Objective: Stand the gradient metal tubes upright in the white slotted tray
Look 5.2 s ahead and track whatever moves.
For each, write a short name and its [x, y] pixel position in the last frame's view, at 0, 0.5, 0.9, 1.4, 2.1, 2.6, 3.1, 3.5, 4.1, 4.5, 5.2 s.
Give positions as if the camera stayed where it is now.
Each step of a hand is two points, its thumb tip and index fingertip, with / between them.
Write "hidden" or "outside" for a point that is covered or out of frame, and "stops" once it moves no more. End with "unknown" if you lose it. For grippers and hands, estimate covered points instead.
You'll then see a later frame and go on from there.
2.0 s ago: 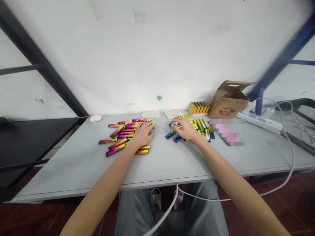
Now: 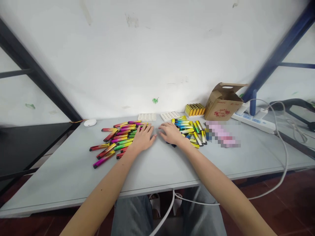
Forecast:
white slotted tray: [147, 117] [147, 117] [147, 117] [149, 118] [150, 132] [155, 134] stops
left hand: [156, 135]/[155, 127] [151, 136]/[151, 130] [150, 137]/[149, 130] [150, 136]/[149, 128] [143, 131]/[148, 126] [153, 138]/[150, 129] [154, 140]/[151, 129] [153, 140]/[148, 129] [151, 135]/[148, 128] [148, 131]/[147, 128] [129, 129]/[132, 126]
right hand: [160, 132]/[159, 129] [162, 134]/[160, 130] [160, 127]/[158, 124] [154, 122]/[154, 121] [161, 138]/[160, 138] [163, 141]/[161, 137] [162, 138]/[160, 129] stops

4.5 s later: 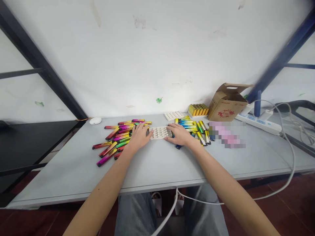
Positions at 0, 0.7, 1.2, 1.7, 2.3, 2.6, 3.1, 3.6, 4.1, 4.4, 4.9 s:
purple-gold gradient tube: hidden hidden hidden [140, 122] [154, 124] [143, 124] [149, 128] [151, 130] stops
left hand: [152, 130]/[150, 127] [133, 127]/[135, 125] [134, 128]/[135, 126] [143, 124]/[145, 119] [154, 123]/[152, 118] [145, 118]/[148, 121] [147, 119]/[149, 129] [151, 123]/[152, 130] [151, 122]/[152, 130] [151, 122]/[152, 131] [151, 124]/[155, 127]
right hand: [165, 138]/[165, 129] [165, 138]/[165, 129] [165, 138]/[166, 129] [165, 130]/[164, 124] [156, 132]/[157, 134] [163, 121]/[160, 127] [173, 111]/[159, 122] stops

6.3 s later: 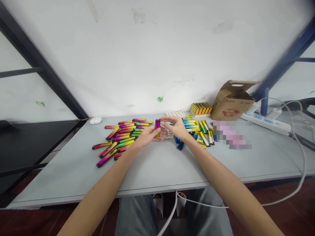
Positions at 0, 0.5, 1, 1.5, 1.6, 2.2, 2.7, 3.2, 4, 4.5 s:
purple-gold gradient tube: [157, 128] [162, 122] [155, 124] [152, 124] stops
purple-gold gradient tube: hidden hidden hidden hidden hidden hidden hidden [157, 124] [162, 116] [168, 115]
left hand: [162, 128]/[165, 129] [158, 126]/[158, 124] [156, 137]/[151, 127] [150, 131]/[146, 121] [145, 128]/[143, 121] [144, 128]/[145, 123] [143, 130]/[147, 123] [143, 129]/[146, 124] [143, 129]/[145, 125] [143, 125]/[144, 123]
right hand: [161, 123]/[159, 120] [164, 120]/[166, 116] [156, 123]/[158, 120] [155, 124]/[151, 119] [155, 125]/[150, 118] [163, 125]/[158, 123] [163, 128]/[153, 122] [163, 124]/[157, 123] [164, 117]/[164, 116] [170, 108]/[160, 113]

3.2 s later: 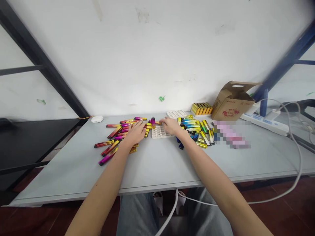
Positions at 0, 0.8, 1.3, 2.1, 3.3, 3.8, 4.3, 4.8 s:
purple-gold gradient tube: [158, 123] [164, 115] [170, 114] [173, 119] [170, 121] [169, 122] [169, 121] [170, 116]
right hand: [164, 123]/[159, 122] [166, 116]/[166, 115] [172, 108]/[163, 112] [173, 108]/[173, 120] [169, 114]/[171, 121] [169, 113]/[170, 122] [172, 112]/[165, 115] [171, 110]/[164, 111]

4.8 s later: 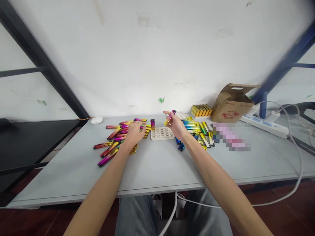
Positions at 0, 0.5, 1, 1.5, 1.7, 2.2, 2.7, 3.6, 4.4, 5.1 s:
purple-gold gradient tube: [170, 118] [162, 121] [158, 125] stops
purple-gold gradient tube: hidden hidden hidden hidden hidden hidden hidden [141, 121] [155, 130] [155, 132]
left hand: [146, 126]/[147, 124] [143, 125]/[145, 125] [140, 128]/[142, 127] [141, 130]/[143, 128] [142, 130]/[143, 127] [142, 130]/[142, 129] [142, 129]/[141, 129] [142, 115]/[143, 120] [155, 121]/[161, 128] [155, 126]/[157, 132]
right hand: [170, 112]/[164, 112] [161, 121]/[161, 119] [157, 124]/[155, 122] [157, 126]/[155, 122] [157, 126]/[157, 122] [158, 124]/[159, 121] [161, 125]/[161, 121] [166, 122]/[166, 119] [176, 110]/[163, 117] [176, 110]/[163, 117]

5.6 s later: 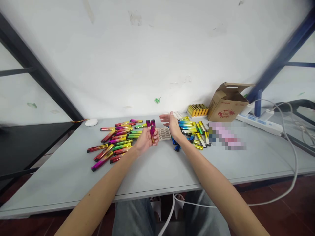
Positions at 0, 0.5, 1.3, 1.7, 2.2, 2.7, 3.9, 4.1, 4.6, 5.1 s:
purple-gold gradient tube: [153, 134] [153, 134] [154, 130] [158, 122] stops
purple-gold gradient tube: [136, 121] [136, 121] [136, 121] [136, 121] [136, 121] [136, 121] [139, 116] [136, 119] [134, 124] [143, 127]
left hand: [152, 127]/[154, 134] [151, 125]/[157, 131] [159, 128]/[161, 131] [160, 130]/[159, 130] [133, 121]/[136, 120] [135, 126]/[138, 124] [140, 117]/[135, 108] [137, 117]/[131, 112] [129, 111]/[139, 121] [140, 116]/[146, 128]
right hand: [172, 110]/[160, 117] [173, 110]/[161, 117] [155, 124]/[154, 122] [160, 119]/[161, 116] [163, 120]/[164, 118] [160, 124]/[158, 120] [164, 118]/[166, 110] [164, 119]/[164, 112] [166, 116]/[163, 112] [166, 115]/[163, 112]

